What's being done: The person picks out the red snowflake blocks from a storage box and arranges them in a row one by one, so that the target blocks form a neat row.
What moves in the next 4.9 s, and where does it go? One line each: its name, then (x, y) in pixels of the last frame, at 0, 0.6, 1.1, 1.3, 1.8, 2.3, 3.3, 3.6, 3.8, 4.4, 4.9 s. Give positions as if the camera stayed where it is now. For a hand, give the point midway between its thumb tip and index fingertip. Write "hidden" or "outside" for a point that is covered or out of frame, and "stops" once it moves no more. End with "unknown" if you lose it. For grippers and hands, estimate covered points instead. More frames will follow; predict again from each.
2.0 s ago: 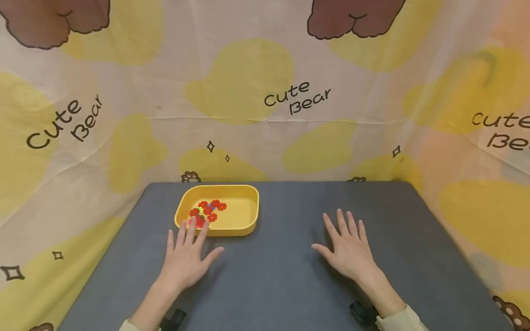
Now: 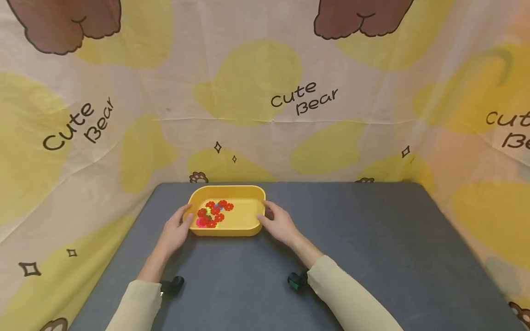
yellow plastic storage box: (227, 210) (226, 211) (236, 211) (242, 212) (257, 215) (275, 221) (289, 227) stops
left hand: (188, 209) (188, 210) (195, 211) (203, 213) (217, 217) (233, 221) (246, 228) (246, 230) (247, 229) stops
right hand: (257, 208) (257, 210) (266, 210) (275, 212) (291, 216) (310, 221) (324, 227) (326, 228) (327, 229) (330, 218) (304, 212)

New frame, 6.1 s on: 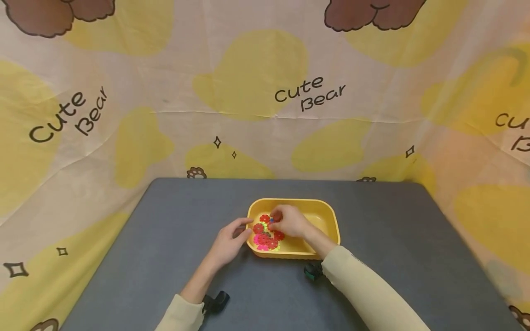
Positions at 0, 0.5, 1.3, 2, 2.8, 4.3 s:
red snowflake block: (272, 224) (273, 224) (275, 220) (281, 218) (315, 210) (346, 213)
right hand: (266, 223) (267, 226) (266, 223) (274, 221) (307, 214) (341, 214)

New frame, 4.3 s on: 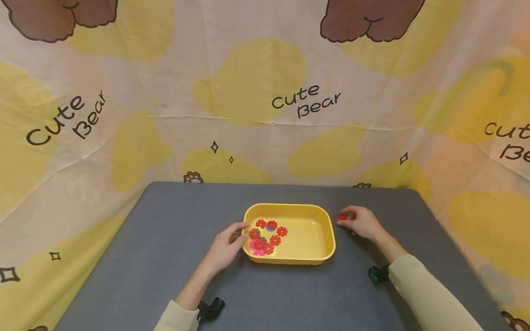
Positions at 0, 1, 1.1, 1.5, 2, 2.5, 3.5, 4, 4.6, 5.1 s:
red snowflake block: (260, 245) (260, 245) (260, 245) (260, 245) (260, 245) (260, 245) (261, 242) (261, 239) (262, 235) (272, 227)
right hand: (336, 219) (334, 207) (332, 207) (309, 212) (280, 220) (262, 232) (252, 243) (253, 241) (256, 234) (266, 228)

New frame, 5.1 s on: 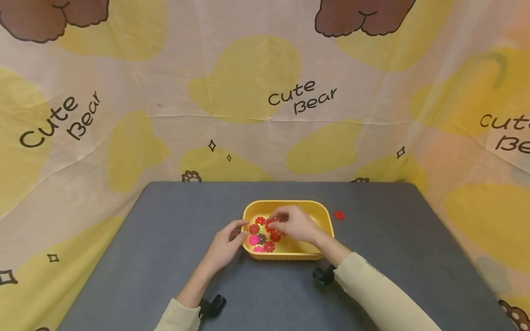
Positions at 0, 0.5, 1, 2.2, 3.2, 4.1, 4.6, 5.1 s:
red snowflake block: (271, 224) (289, 217) (312, 210) (351, 211) (350, 216) stops
right hand: (265, 226) (285, 216) (309, 208) (348, 208) (350, 207) (321, 203) (299, 210) (278, 218)

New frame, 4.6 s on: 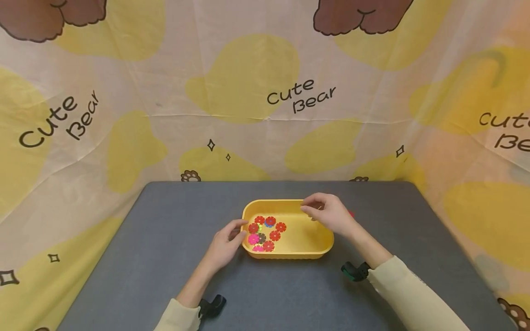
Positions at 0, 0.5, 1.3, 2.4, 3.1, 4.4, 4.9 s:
red snowflake block: (253, 228) (253, 228) (253, 228) (254, 228) (255, 225) (271, 223) (291, 220)
right hand: (298, 209) (277, 217) (253, 224) (248, 230) (250, 228) (267, 226) (288, 223)

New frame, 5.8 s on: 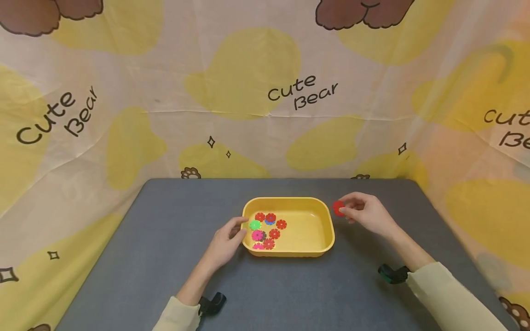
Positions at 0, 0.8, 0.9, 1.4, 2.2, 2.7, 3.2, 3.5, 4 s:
red snowflake block: (339, 207) (360, 203) (361, 203) (365, 202) (363, 212) (361, 213) (361, 213) hidden hidden
right hand: (338, 207) (358, 204) (359, 204) (365, 203) (360, 211) (360, 211) (354, 201) (342, 199) (322, 202)

